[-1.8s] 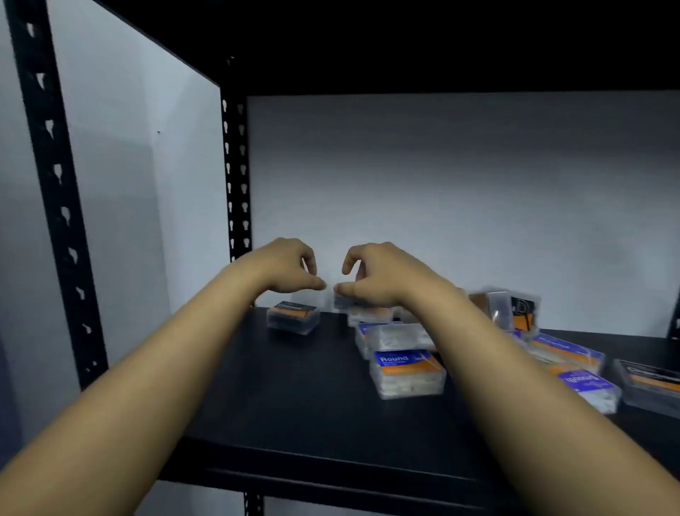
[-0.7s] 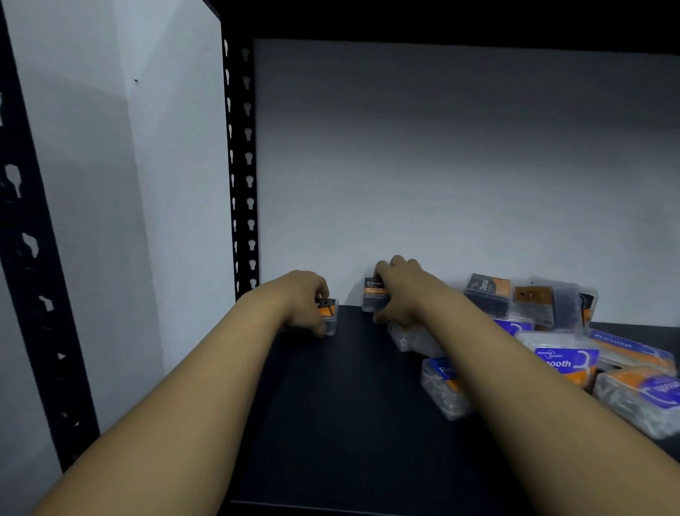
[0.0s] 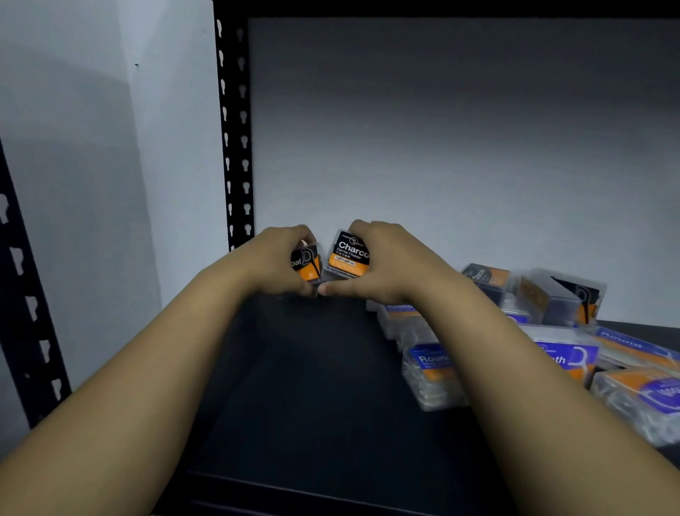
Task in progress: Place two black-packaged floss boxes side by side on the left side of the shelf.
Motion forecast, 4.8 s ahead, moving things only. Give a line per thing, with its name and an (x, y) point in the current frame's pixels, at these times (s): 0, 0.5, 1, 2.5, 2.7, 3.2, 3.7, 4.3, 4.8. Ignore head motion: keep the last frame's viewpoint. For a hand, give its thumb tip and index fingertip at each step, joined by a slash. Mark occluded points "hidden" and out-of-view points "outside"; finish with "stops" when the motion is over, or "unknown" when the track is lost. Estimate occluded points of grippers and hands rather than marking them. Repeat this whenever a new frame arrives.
black Charcoal floss box: (296, 263) (280, 270) (223, 368) (162, 407) (163, 406) (163, 400) stops
black Charcoal floss box: (353, 256) (355, 281) (327, 376) (268, 414) (269, 413) (285, 416) stops
left hand: (313, 293)/(316, 246) (292, 299)/(302, 256) (263, 421)/(249, 345) (184, 418)/(210, 377) (183, 418)/(208, 381) (261, 379)/(270, 321) (476, 343)/(453, 317) (527, 278)/(507, 270) (520, 269)/(483, 251)
right hand: (320, 289)/(346, 251) (314, 277)/(353, 269) (277, 388)/(313, 341) (253, 414)/(244, 361) (252, 414)/(245, 358) (318, 358)/(320, 303) (543, 350)/(538, 355) (594, 280)/(593, 281) (618, 266)/(609, 261)

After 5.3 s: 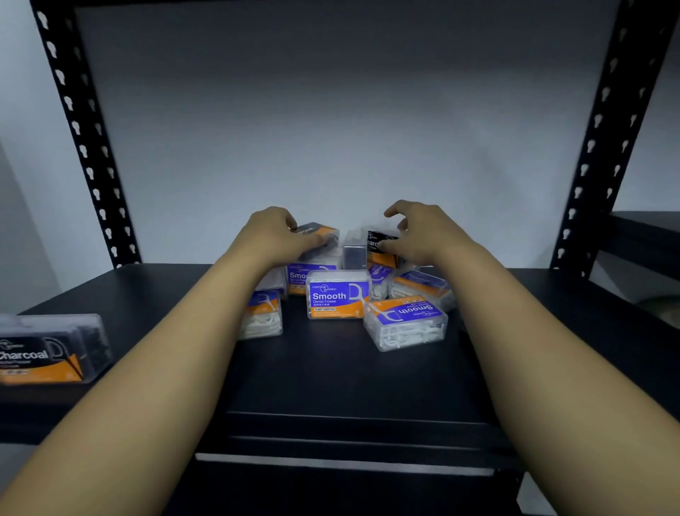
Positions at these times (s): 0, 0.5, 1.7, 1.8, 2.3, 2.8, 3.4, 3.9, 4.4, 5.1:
black Charcoal floss box: (313, 240) (312, 237) (304, 224) (304, 228) (205, 191) (34, 208) outside outside (22, 295) outside
black Charcoal floss box: (387, 248) (394, 249) (392, 209) (387, 207) (299, 180) (137, 212) (72, 289) (103, 316) (87, 339) (55, 347)
left hand: (327, 231)/(295, 231) (317, 255)/(315, 210) (323, 245)/(321, 216) (319, 250)/(320, 221) (236, 220)/(240, 179) (60, 241)/(91, 201) outside/(30, 250) (10, 293)/(20, 265) (20, 313)/(68, 289) outside/(29, 309)
right hand: (379, 245)/(386, 213) (390, 247)/(385, 219) (376, 226)/(375, 199) (369, 223)/(368, 194) (288, 205)/(281, 168) (145, 236)/(137, 202) (78, 294)/(91, 263) (107, 340)/(122, 309) (87, 368)/(118, 344) (71, 353)/(98, 328)

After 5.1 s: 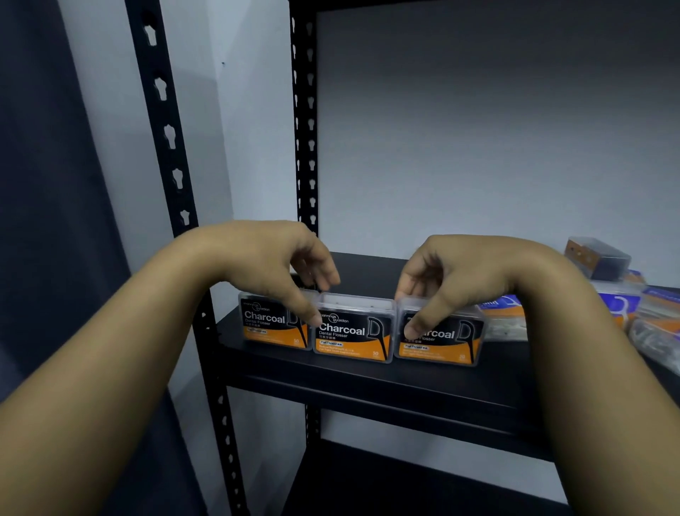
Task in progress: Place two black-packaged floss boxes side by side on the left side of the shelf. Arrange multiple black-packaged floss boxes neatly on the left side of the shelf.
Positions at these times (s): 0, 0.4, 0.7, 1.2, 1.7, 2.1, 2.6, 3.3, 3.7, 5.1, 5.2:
black Charcoal floss box: (293, 277) (290, 279) (288, 281) (297, 280) (297, 281) (309, 282) stops
black Charcoal floss box: (597, 259) (597, 259) (597, 259) (597, 259) (597, 259) (597, 259) (597, 259) (597, 259) (611, 262) (651, 272) (648, 269)
left hand: (324, 325)/(341, 290) (313, 325)/(335, 298) (329, 288)/(349, 250) (309, 281)/(317, 247) (289, 276)/(309, 268) (342, 267)/(353, 241) (476, 255)/(460, 248) (656, 230)/(604, 223) (646, 257)/(603, 238) outside/(673, 220) outside/(672, 232)
right hand: (404, 337)/(400, 315) (405, 344)/(395, 317) (388, 336)/(380, 308) (383, 339)/(379, 316) (383, 338)/(379, 316) (389, 297)/(382, 290) (533, 254)/(527, 242) outside outside outside outside

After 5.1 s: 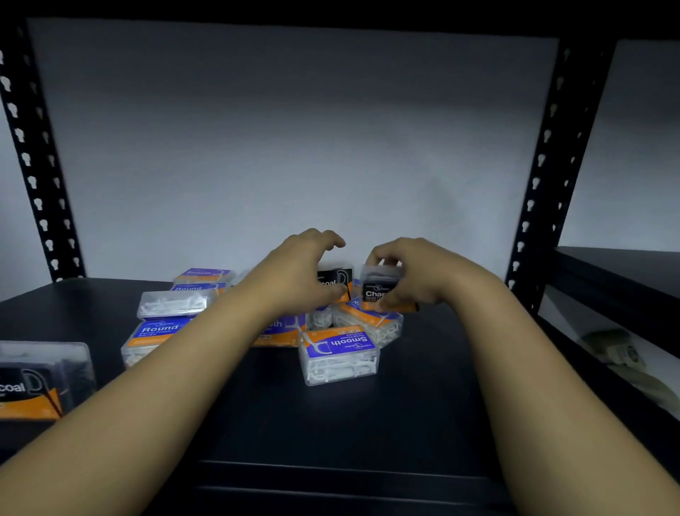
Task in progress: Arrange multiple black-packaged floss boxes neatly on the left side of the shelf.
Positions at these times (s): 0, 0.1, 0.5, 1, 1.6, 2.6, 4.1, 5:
black Charcoal floss box: (330, 284) (332, 282) (327, 286) (322, 259) (257, 244) outside (6, 322) outside
black Charcoal floss box: (387, 289) (387, 290) (382, 292) (387, 277) (354, 258) (117, 243) (58, 319) (67, 325)
left hand: (346, 287)/(345, 237) (347, 298)/(349, 247) (341, 303)/(345, 262) (332, 282)/(345, 256) (268, 269)/(292, 243) outside/(35, 234) (3, 338)/(50, 319) outside
right hand: (377, 308)/(368, 276) (376, 307)/(367, 279) (370, 313)/(362, 281) (379, 296)/(360, 264) (346, 284)/(329, 255) (106, 261)/(88, 243) (47, 338)/(64, 316) (35, 335)/(65, 307)

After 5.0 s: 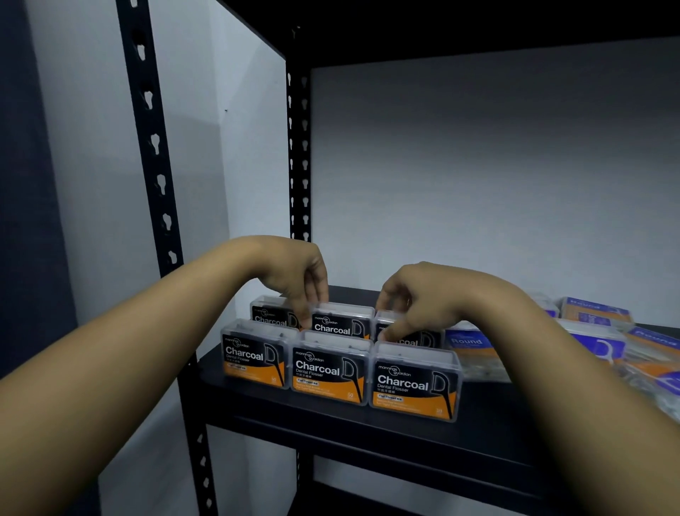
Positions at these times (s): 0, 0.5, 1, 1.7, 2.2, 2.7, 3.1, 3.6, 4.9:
black Charcoal floss box: (258, 354) (258, 354) (258, 354) (258, 354) (257, 366) (262, 365) (260, 365) (250, 372) (234, 378)
black Charcoal floss box: (329, 369) (329, 369) (329, 369) (329, 369) (329, 369) (329, 368) (326, 371) (319, 377) (306, 377)
black Charcoal floss box: (278, 315) (278, 315) (277, 317) (256, 337) stops
black Charcoal floss box: (415, 383) (415, 383) (415, 383) (415, 383) (414, 390) (410, 389) (408, 390) (402, 399) (390, 400)
black Charcoal floss box: (342, 323) (342, 325) (342, 326) (332, 332) stops
black Charcoal floss box: (408, 332) (410, 333) (412, 335) (405, 349) stops
left hand: (308, 328)/(322, 307) (307, 329)/(323, 310) (305, 330)/(323, 314) (338, 292)/(339, 295) (335, 303)/(320, 330) (332, 300)/(302, 330) (329, 294)/(306, 327) (317, 299)/(302, 327) (312, 303)/(282, 335)
right hand: (378, 337)/(378, 314) (367, 337)/(373, 325) (369, 337)/(372, 327) (354, 319)/(358, 303) (333, 361)/(354, 320) (324, 381)/(349, 327) (314, 375)/(348, 336) (301, 386)/(348, 346) (283, 389)/(334, 344)

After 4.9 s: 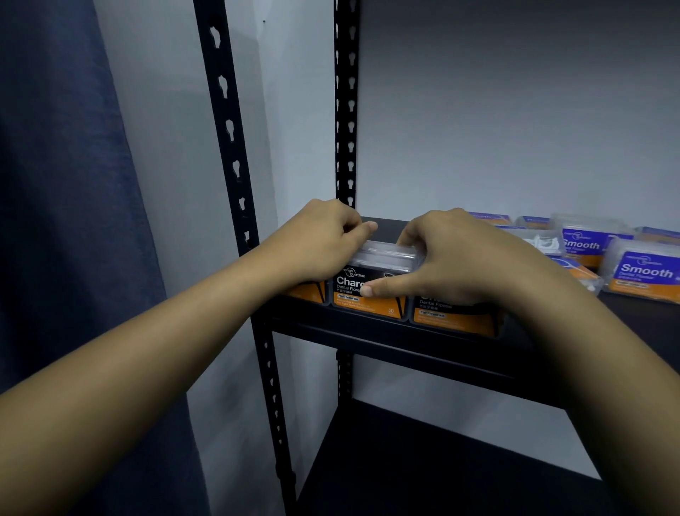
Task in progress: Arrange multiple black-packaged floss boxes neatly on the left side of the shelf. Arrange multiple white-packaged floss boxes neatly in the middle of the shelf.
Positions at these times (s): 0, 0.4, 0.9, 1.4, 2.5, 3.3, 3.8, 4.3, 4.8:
black Charcoal floss box: (304, 285) (304, 285) (293, 277) (293, 277) (295, 274) (309, 281) (309, 281) hidden hidden
left hand: (374, 220)/(345, 250) (376, 214)/(339, 249) (386, 218)/(355, 244) (349, 285)/(375, 251) (327, 285)/(362, 251) (431, 241)/(428, 220) (542, 248)/(518, 242) outside/(665, 227) outside
right hand: (356, 292)/(396, 260) (355, 296)/(405, 268) (361, 282)/(392, 240) (377, 296)/(407, 266) (379, 293)/(405, 261) (448, 208)/(463, 210) (586, 233)/(597, 231) outside outside

